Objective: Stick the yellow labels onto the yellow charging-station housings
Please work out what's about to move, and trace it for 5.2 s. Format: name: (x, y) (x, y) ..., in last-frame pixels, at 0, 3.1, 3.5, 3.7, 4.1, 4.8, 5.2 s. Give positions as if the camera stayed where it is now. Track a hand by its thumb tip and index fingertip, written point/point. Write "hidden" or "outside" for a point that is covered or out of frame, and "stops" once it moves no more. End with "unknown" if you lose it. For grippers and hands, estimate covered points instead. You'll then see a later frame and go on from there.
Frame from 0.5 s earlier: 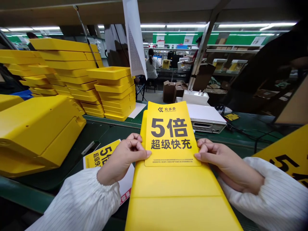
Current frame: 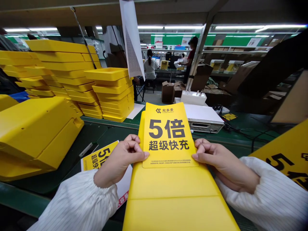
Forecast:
yellow printed label: (100, 157) (100, 157) (64, 214) (53, 217) outside outside (95, 176)
white backing sheet with red strip: (119, 181) (119, 181) outside outside outside outside outside
left hand: (151, 154)/(137, 159) (93, 190)/(71, 178) outside outside outside outside unknown

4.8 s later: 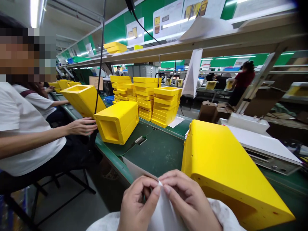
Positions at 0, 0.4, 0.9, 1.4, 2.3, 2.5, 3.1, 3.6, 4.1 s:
yellow printed label: (142, 172) (169, 145) (222, 101) (224, 112) (229, 130) (226, 131) (224, 136) stops
white backing sheet with red strip: (159, 205) (155, 187) (157, 170) (170, 169) stops
left hand: (161, 186)/(160, 191) (134, 173)/(131, 176) (146, 151)/(142, 149) (207, 116)/(210, 114) (212, 132)/(202, 134) (209, 139)/(200, 140) (209, 142)/(199, 142) stops
right hand: (164, 185)/(159, 192) (187, 135)/(186, 142) (256, 71)/(253, 78) (296, 159)/(278, 148) (252, 139)/(255, 150) (248, 147)/(257, 158) (247, 151)/(257, 161) stops

